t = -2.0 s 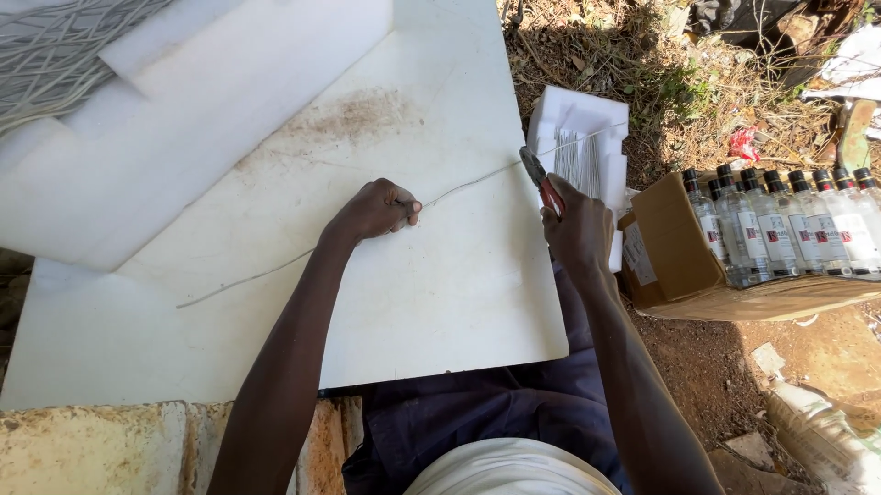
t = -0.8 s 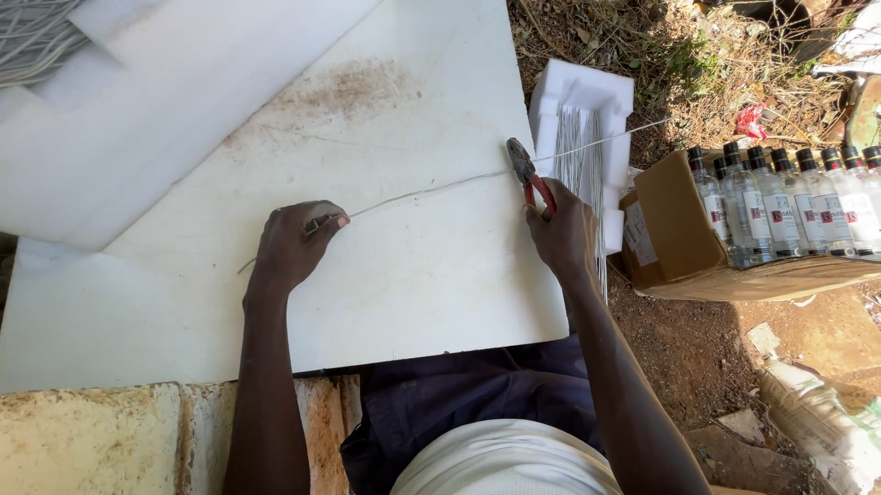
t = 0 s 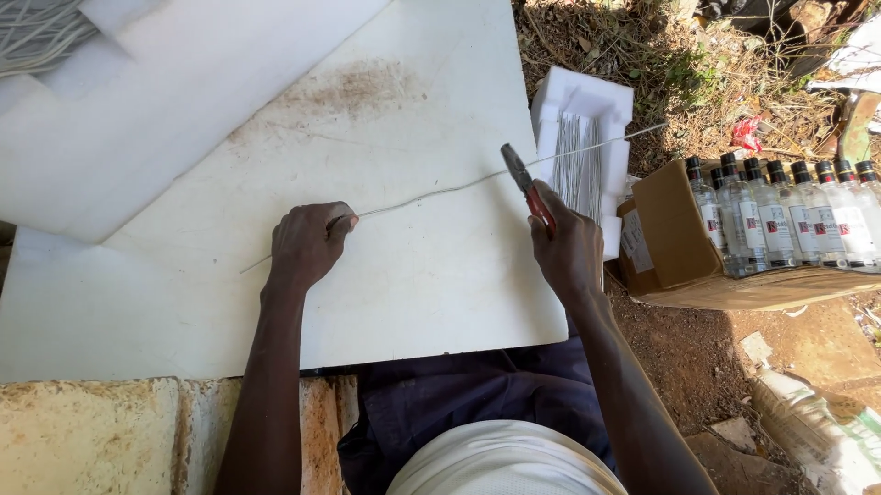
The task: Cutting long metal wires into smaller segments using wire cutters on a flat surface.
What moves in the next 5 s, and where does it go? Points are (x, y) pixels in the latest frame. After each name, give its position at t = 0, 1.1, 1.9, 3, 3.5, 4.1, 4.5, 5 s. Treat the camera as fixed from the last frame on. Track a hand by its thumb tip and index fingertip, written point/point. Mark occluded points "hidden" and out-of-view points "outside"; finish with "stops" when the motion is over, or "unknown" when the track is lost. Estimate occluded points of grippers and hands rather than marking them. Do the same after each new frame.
red-handled pliers: (526, 183) (564, 174) (531, 199) (516, 206) (544, 181) (540, 188) (532, 178) (540, 169)
long thin metal wire: (452, 190) (454, 202) (464, 209) (473, 191) (477, 181) (472, 191) (475, 174) (474, 172)
left hand: (347, 219)/(350, 227) (355, 236)/(359, 235) (378, 242)/(382, 242) (375, 221)/(375, 234) (371, 212)/(364, 232) (378, 221)/(372, 239) stops
right hand: (533, 222)/(535, 184) (565, 213)/(578, 174) (538, 235)/(546, 198) (520, 242)/(528, 199) (548, 223)/(556, 186) (547, 224)/(551, 186) (538, 217)/(546, 178) (533, 204)/(551, 172)

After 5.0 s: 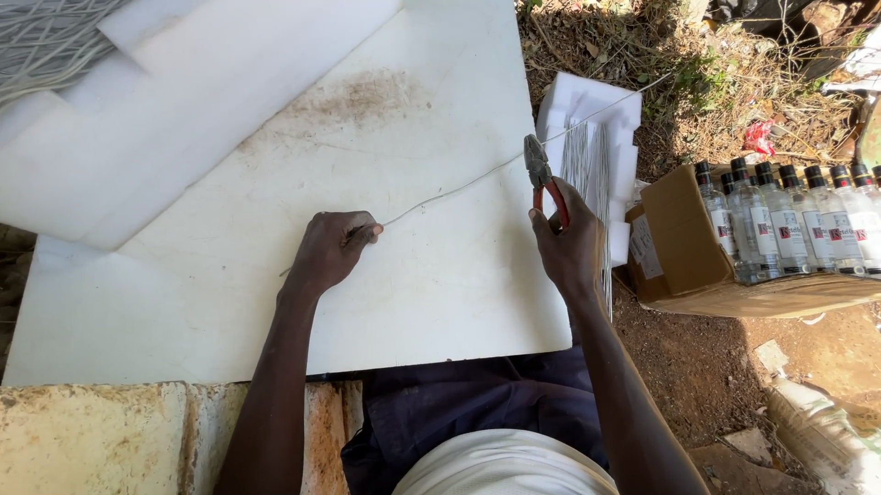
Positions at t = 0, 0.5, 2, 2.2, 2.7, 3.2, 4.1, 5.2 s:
red-handled pliers: (542, 177) (542, 185) (550, 196) (559, 188) (543, 211) (532, 217) (525, 214) (561, 209)
long thin metal wire: (476, 180) (474, 194) (478, 204) (477, 208) (517, 206) (515, 197) (520, 195) (525, 196)
left hand: (376, 227)/(373, 243) (372, 230)/(371, 244) (378, 243)/(358, 263) (377, 244)/(359, 266) (442, 229)/(436, 242) (462, 217)/(453, 231) (462, 219)/(454, 231) (455, 217)/(442, 236)
right hand: (536, 211)/(553, 180) (546, 222)/(559, 186) (555, 232)/(561, 201) (561, 224)/(571, 189) (541, 245)/(557, 215) (542, 254)/(547, 216) (534, 256)/(537, 214) (566, 242)/(571, 204)

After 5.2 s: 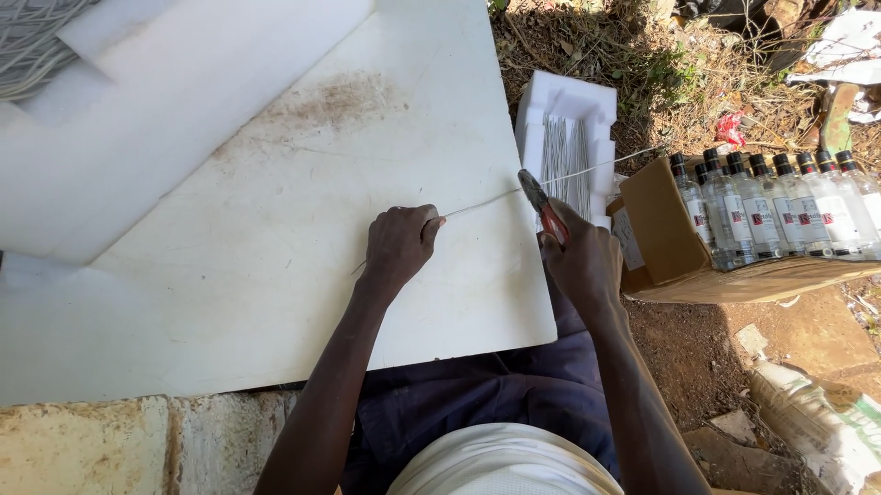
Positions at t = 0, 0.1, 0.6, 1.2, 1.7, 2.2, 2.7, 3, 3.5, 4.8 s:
red-handled pliers: (541, 205) (546, 188) (539, 191) (531, 205) (513, 220) (544, 198) (526, 196) (517, 207) (517, 213) (505, 225)
long thin metal wire: (505, 194) (498, 197) (496, 200) (502, 195) (488, 199) (493, 202) (485, 200) (485, 198) (482, 206) (369, 131)
left hand: (437, 217)/(425, 236) (436, 219)/(424, 241) (435, 224)/(434, 232) (435, 223)/(434, 228) (428, 224)/(422, 241) (416, 233)/(411, 243) (406, 235)/(403, 245) (405, 234)/(404, 244) (404, 243)/(399, 258) (338, 264)/(333, 280)
right hand: (548, 237)/(551, 200) (551, 227)/(559, 187) (540, 234)/(548, 193) (534, 240)/(541, 199) (518, 258)/(525, 218) (543, 234)/(558, 198) (529, 236)/(540, 198) (526, 242)/(531, 206) (519, 248)/(527, 215) (508, 260)/(520, 225)

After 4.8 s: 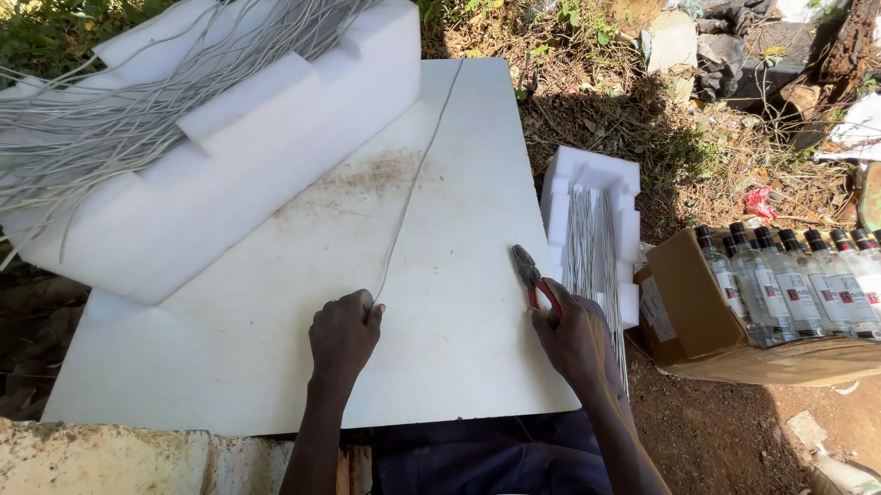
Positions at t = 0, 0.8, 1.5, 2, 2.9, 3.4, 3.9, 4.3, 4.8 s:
red-handled pliers: (531, 281) (530, 277) (481, 179) (465, 169) (479, 185) (474, 189) (475, 201) stops
long thin metal wire: (412, 193) (366, 221) (391, 216) (386, 214) (437, 154) (317, 157) (203, 238) (162, 276) (247, 336)
left hand: (375, 308)/(369, 323) (286, 325)/(288, 308) (293, 304)/(298, 300) (290, 300)/(298, 295) (407, 246)/(409, 250) (346, 252)/(357, 251) (329, 274)/(343, 274) (360, 289)/(372, 282) (377, 288)/(382, 292)
right hand: (534, 314)/(545, 281) (532, 311)/(544, 280) (491, 209)/(493, 178) (480, 193)/(471, 166) (483, 213)/(493, 186) (479, 217)/(481, 195) (478, 228)/(481, 207) stops

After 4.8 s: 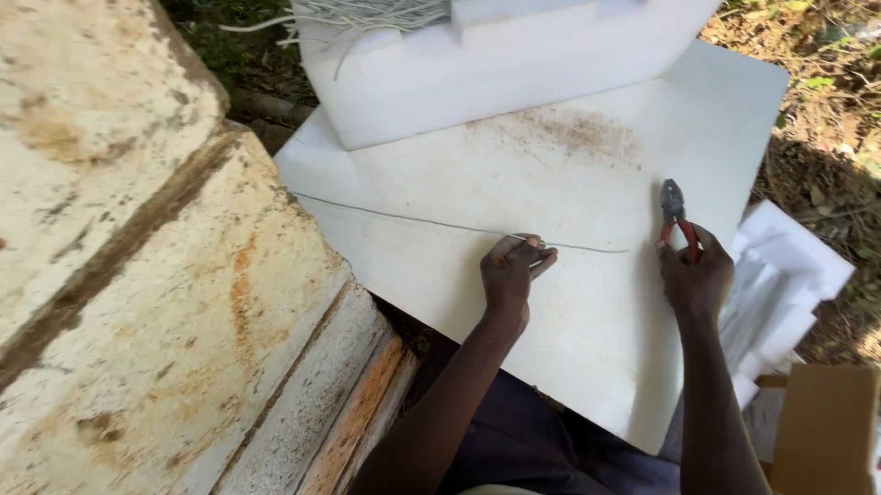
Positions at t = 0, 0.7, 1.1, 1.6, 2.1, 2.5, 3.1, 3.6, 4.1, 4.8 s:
red-handled pliers: (674, 216) (670, 222) (675, 226) (685, 249) (685, 274) (692, 260) (680, 256) (657, 265) (668, 261) (652, 272)
long thin metal wire: (413, 219) (398, 208) (407, 209) (417, 216) (419, 223) (418, 227) (415, 224) (409, 220) (406, 210) (410, 178)
left hand: (536, 240)/(538, 246) (565, 232)/(570, 235) (566, 235)/(574, 220) (591, 245)/(594, 252) (589, 239)/(591, 246) (588, 239)/(589, 247) (586, 241)/(585, 248) (583, 243)/(588, 245) (583, 245)/(580, 248) (572, 237)/(573, 241)
right hand: (663, 244)/(677, 226) (642, 265)/(650, 254) (646, 268)/(649, 262) (664, 280)/(672, 268) (670, 310)/(697, 275) (677, 304)/(707, 263) (662, 303)/(690, 256) (649, 307)/(666, 261) (658, 307)/(679, 260) (646, 313)/(665, 272)

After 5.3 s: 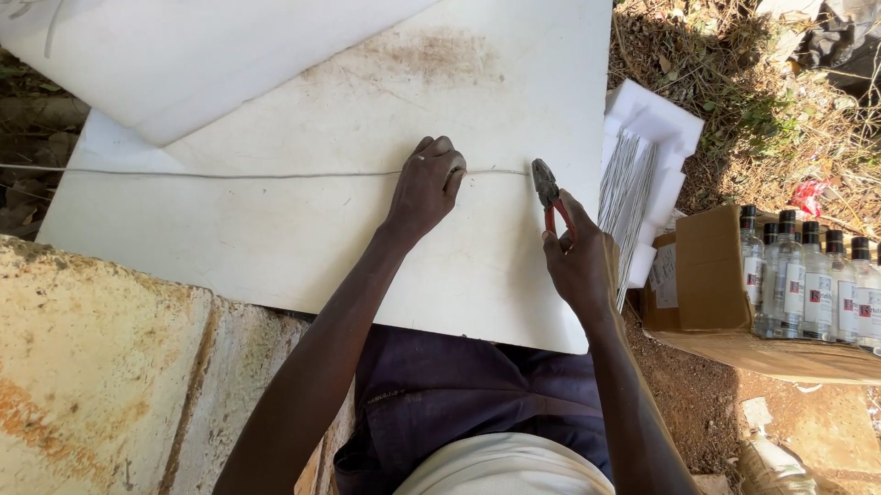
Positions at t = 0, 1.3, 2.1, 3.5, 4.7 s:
red-handled pliers: (551, 197) (523, 196) (528, 190) (486, 197) (487, 192)
long thin metal wire: (262, 176) (241, 173) (243, 183) (242, 183) (282, 205)
left hand: (459, 171)/(460, 176) (461, 174)/(460, 179) (410, 171)/(414, 169) (414, 177)/(415, 174) (421, 174)/(420, 176)
right hand: (549, 235)/(562, 193) (534, 239)/(531, 190) (536, 230)/(538, 184) (496, 237)/(496, 191) (493, 233)/(498, 187)

